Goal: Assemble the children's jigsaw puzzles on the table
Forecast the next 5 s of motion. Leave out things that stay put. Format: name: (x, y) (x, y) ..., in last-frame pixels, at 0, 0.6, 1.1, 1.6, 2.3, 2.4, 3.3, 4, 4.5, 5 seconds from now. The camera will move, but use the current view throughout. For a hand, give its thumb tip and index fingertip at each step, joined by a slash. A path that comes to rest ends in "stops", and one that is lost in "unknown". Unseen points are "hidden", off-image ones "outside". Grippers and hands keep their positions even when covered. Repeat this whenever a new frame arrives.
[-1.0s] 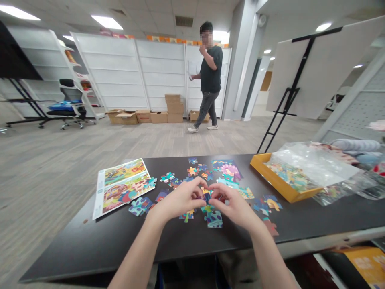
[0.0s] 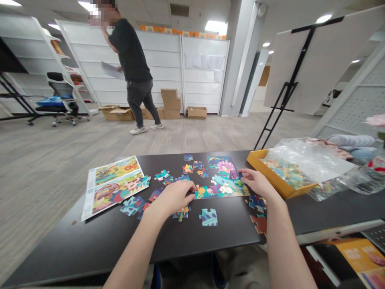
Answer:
blue puzzle piece with orange and pink figure: (182, 213) (182, 213) (182, 213) (182, 213) (181, 211) (182, 211) (181, 216) (191, 223) stops
left hand: (192, 195)/(195, 193) (187, 191)/(189, 189) (153, 187)/(156, 186) (162, 215)/(170, 200) (174, 219)/(181, 202) (175, 218)/(181, 203) (183, 206)/(178, 212) (177, 201)/(177, 204) (158, 218)/(165, 204) (164, 216)/(167, 205)
right hand: (242, 179)/(238, 173) (237, 182)/(235, 179) (241, 178)/(241, 177) (236, 176)/(236, 177) (242, 172)/(241, 172) (239, 173)/(238, 174) (227, 178)/(226, 178) (224, 180)/(223, 182) stops

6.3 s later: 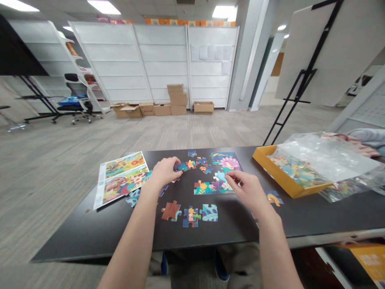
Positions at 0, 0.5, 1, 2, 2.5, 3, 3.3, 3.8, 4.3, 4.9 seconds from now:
orange and yellow puzzle piece: (191, 165) (191, 165) (196, 168) (199, 180) stops
dark blue and orange puzzle piece: (205, 169) (205, 169) (205, 169) (205, 169) (205, 169) (206, 168) (206, 168) (206, 165) (193, 177) (167, 200)
blue and turquoise puzzle piece: (182, 168) (177, 167) (172, 165) stops
left hand: (180, 173)/(179, 166) (188, 168)/(188, 163) (194, 172)/(193, 170) (193, 178)/(200, 182) (207, 170)/(206, 168) (210, 171)/(208, 164) (210, 171)/(209, 163) (209, 167)/(209, 161) (180, 163)/(180, 158) (170, 182)/(172, 182)
right hand: (228, 177)/(225, 181) (225, 177)/(224, 180) (226, 177)/(224, 181) (225, 179)/(223, 182) (228, 176)/(225, 178) (231, 175)/(228, 177) (229, 176)/(226, 177) (230, 175)/(227, 177) (233, 174)/(231, 175) (235, 176)/(234, 176)

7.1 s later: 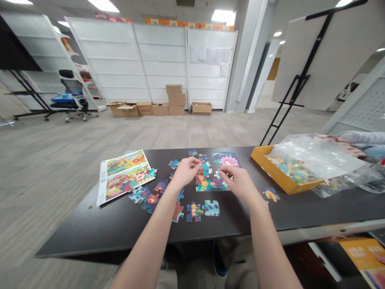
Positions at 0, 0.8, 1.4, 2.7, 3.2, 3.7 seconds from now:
teal puzzle piece with white patch: (206, 169) (210, 174) stops
left hand: (202, 165)/(202, 165) (201, 173)/(205, 172) (204, 177)/(207, 179) (203, 180)/(209, 181) (191, 173)/(197, 172) (154, 176)/(156, 175)
right hand: (221, 173)/(219, 175) (216, 176)/(218, 174) (216, 178)/(214, 180) (237, 174)/(234, 173) (245, 171)/(243, 171) (239, 172)/(237, 172)

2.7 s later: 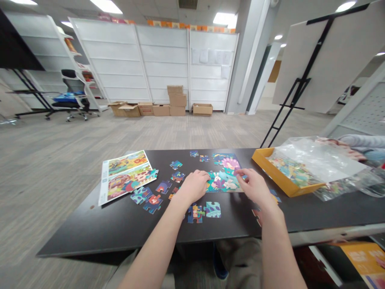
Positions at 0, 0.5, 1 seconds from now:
left hand: (205, 182)/(209, 182) (192, 175)/(198, 173) (155, 177)/(157, 176)
right hand: (238, 176)/(234, 175) (246, 173)/(244, 173) (240, 174)/(238, 174)

